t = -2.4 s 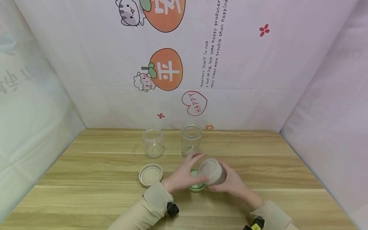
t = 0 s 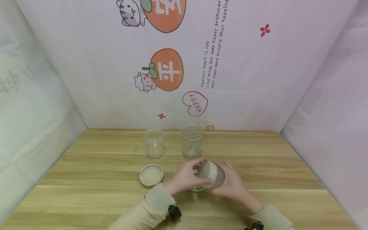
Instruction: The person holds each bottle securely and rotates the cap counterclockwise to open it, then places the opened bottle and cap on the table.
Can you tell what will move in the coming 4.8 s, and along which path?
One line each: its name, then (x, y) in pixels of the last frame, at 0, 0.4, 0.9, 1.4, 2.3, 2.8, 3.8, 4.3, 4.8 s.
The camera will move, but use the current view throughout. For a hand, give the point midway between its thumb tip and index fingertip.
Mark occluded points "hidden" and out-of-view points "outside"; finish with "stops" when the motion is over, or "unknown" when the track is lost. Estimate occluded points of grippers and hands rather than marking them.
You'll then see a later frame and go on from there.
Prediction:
left hand: (215, 171) (214, 167) (214, 171) (212, 186) (212, 183) (212, 177) (209, 174) (209, 173) (207, 172)

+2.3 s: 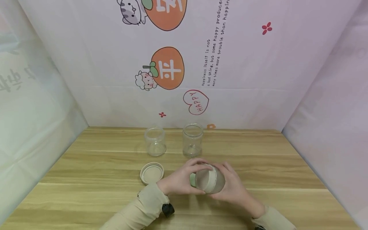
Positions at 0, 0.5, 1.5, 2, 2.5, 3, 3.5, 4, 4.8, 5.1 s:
short wide clear jar: (217, 180) (217, 179) (216, 178) (215, 178) (217, 175) (225, 170) (236, 167) (258, 160) (271, 158) (271, 158)
grey-beige plastic screw lid: (206, 179) (205, 177) (203, 176) (202, 176) (202, 175) (207, 178) (213, 177) (226, 176) (244, 176) (245, 175)
left hand: (212, 182) (213, 176) (210, 174) (209, 172) (208, 171) (213, 174) (218, 174) (229, 173) (247, 173) (248, 172)
right hand: (213, 181) (214, 180) (213, 178) (213, 178) (217, 176) (225, 171) (237, 167) (259, 160) (272, 157) (272, 157)

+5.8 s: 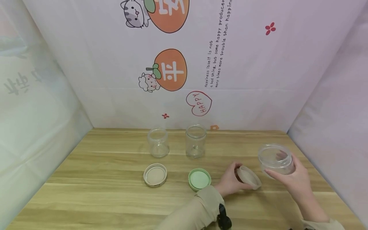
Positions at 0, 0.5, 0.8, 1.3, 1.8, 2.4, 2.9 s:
short wide clear jar: (276, 161) (275, 162) (275, 162) (270, 161) (265, 157) (252, 152) (241, 151)
left hand: (252, 176) (250, 179) (250, 179) (249, 172) (228, 161) (186, 151) (173, 157)
right hand: (279, 160) (278, 162) (277, 162) (272, 160) (266, 157) (257, 148) (245, 147)

